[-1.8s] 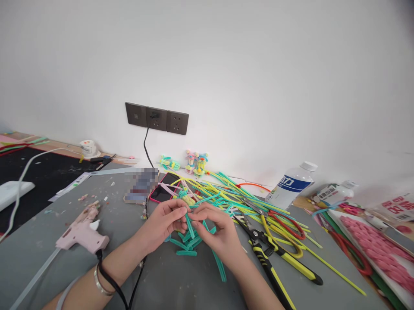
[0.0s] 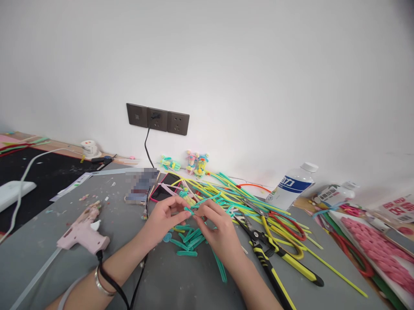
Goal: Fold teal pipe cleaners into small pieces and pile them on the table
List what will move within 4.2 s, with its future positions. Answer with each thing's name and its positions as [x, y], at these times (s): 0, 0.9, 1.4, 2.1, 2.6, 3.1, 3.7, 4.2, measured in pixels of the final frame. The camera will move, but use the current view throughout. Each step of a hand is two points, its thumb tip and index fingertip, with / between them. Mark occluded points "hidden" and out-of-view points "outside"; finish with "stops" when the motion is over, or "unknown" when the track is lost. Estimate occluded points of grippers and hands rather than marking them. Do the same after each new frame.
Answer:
teal pipe cleaner: [190, 211] [192, 217] [194, 225] [194, 225] [190, 215] [192, 213] [201, 209] [192, 215]
left hand: [194, 212]/[189, 211] [192, 214]/[189, 216] [194, 222]/[195, 224] [193, 222]/[194, 222] [190, 215]/[192, 217] [184, 224]/[185, 226] [186, 214]/[186, 214] [193, 212]/[181, 212]
right hand: [196, 214]/[196, 223] [194, 215]/[198, 226] [194, 227]/[199, 230] [193, 230]/[195, 230] [196, 216]/[196, 220] [199, 214]/[199, 217] [200, 206]/[205, 214] [191, 214]/[196, 220]

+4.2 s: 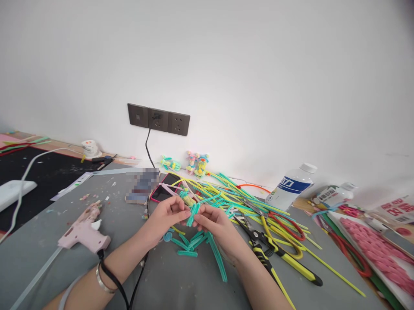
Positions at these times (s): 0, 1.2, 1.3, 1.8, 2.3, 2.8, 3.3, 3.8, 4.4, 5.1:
teal pipe cleaner: [193, 214] [186, 214] [187, 215] [178, 200] [191, 224] [192, 224] [190, 224] [187, 213] [181, 204] [188, 218]
left hand: [194, 211]/[181, 212] [194, 210]/[188, 209] [194, 210]/[188, 210] [181, 195]/[177, 194] [197, 220]/[190, 218] [197, 223]/[192, 219] [194, 225]/[197, 216] [193, 215]/[194, 223] [183, 197]/[172, 215] [192, 224]/[197, 227]
right hand: [192, 214]/[197, 220] [198, 212]/[196, 216] [194, 220]/[190, 220] [194, 215]/[194, 229] [193, 213]/[200, 219] [190, 217]/[198, 221] [187, 219]/[195, 220] [201, 208]/[197, 212] [205, 206]/[198, 206] [206, 202]/[202, 204]

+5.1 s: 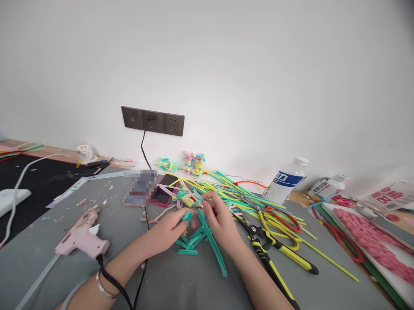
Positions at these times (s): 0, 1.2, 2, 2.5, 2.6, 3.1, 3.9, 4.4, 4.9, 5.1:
left hand: [191, 223]/[196, 225] [192, 220]/[194, 212] [193, 218]/[196, 213] [187, 211]/[189, 213] [186, 211]/[188, 213] [189, 215]/[191, 216] [190, 216]/[194, 215] [184, 209]/[190, 209] stops
right hand: [204, 201]/[200, 202] [196, 210]/[199, 216] [194, 210]/[198, 215] [208, 196]/[201, 206] [209, 195]/[204, 210] [194, 211]/[200, 218] [194, 213]/[198, 219] [198, 207]/[198, 211] [202, 204]/[199, 210] [202, 205]/[199, 211]

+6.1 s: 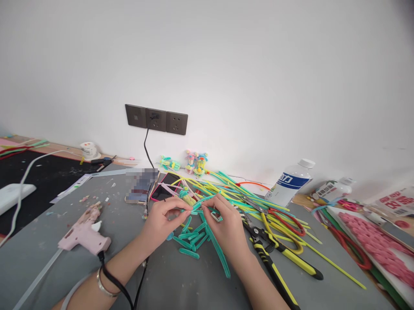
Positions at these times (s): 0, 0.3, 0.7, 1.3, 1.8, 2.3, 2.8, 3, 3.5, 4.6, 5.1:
teal pipe cleaner: [198, 205] [198, 205] [197, 213] [193, 213] [190, 212] [189, 215] [190, 222] [189, 220] [191, 210] [197, 209] [196, 213]
left hand: [188, 211]/[193, 213] [189, 212]/[193, 213] [192, 214]/[193, 219] [196, 215]/[188, 223] [189, 208]/[186, 217] [189, 208]/[186, 219] [187, 208]/[182, 218] [190, 205]/[185, 215] [190, 207]/[188, 211] [197, 214]/[190, 232] [196, 222]/[185, 233]
right hand: [206, 205]/[204, 212] [208, 207]/[205, 216] [205, 204]/[201, 208] [197, 210]/[195, 212] [198, 211]/[194, 218] [188, 217]/[194, 225] [184, 231]/[196, 233] [184, 226]/[196, 229] [194, 213]/[197, 216] [200, 206]/[202, 206] [201, 204]/[202, 206]

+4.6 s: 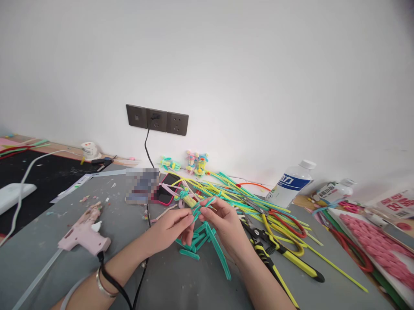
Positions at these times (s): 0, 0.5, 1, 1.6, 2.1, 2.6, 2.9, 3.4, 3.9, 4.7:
teal pipe cleaner: [197, 210] [196, 214] [196, 214] [197, 216] [197, 214] [197, 214] [197, 214] [194, 219] [194, 225] [194, 230]
left hand: [197, 215]/[190, 233] [197, 222]/[185, 234] [195, 220]/[195, 231] [193, 224]/[184, 239] [194, 223]/[193, 233] [194, 218]/[196, 221] [192, 218]/[194, 224] [196, 213]/[193, 221] [198, 225]/[191, 228] [200, 224]/[197, 233]
right hand: [200, 207]/[202, 207] [201, 205]/[202, 207] [198, 207]/[199, 211] [196, 211]/[196, 212] [198, 210]/[197, 210] [198, 211]/[197, 206] [198, 210]/[199, 205] [200, 210]/[199, 207] [199, 213]/[194, 213] [195, 215]/[193, 217]

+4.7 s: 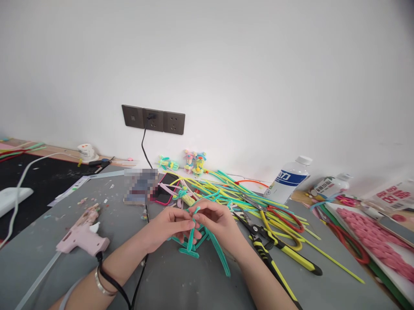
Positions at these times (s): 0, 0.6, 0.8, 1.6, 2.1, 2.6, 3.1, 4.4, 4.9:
teal pipe cleaner: [192, 229] [190, 224] [189, 221] [186, 216] [183, 213] [189, 219] [190, 218] [189, 211] [191, 210]
left hand: [198, 223]/[196, 232] [193, 209]/[191, 218] [190, 206]/[188, 217] [188, 202]/[183, 213] [186, 200]/[184, 209] [191, 209]/[191, 217] [192, 212]/[190, 223] [190, 211]/[179, 227] [187, 208]/[175, 226]
right hand: [193, 214]/[191, 216] [197, 217]/[195, 221] [195, 219]/[190, 225] [192, 215]/[190, 222] [192, 217]/[191, 220] [191, 217]/[195, 220] [188, 226]/[188, 227] [192, 212]/[186, 215] [194, 209]/[190, 215]

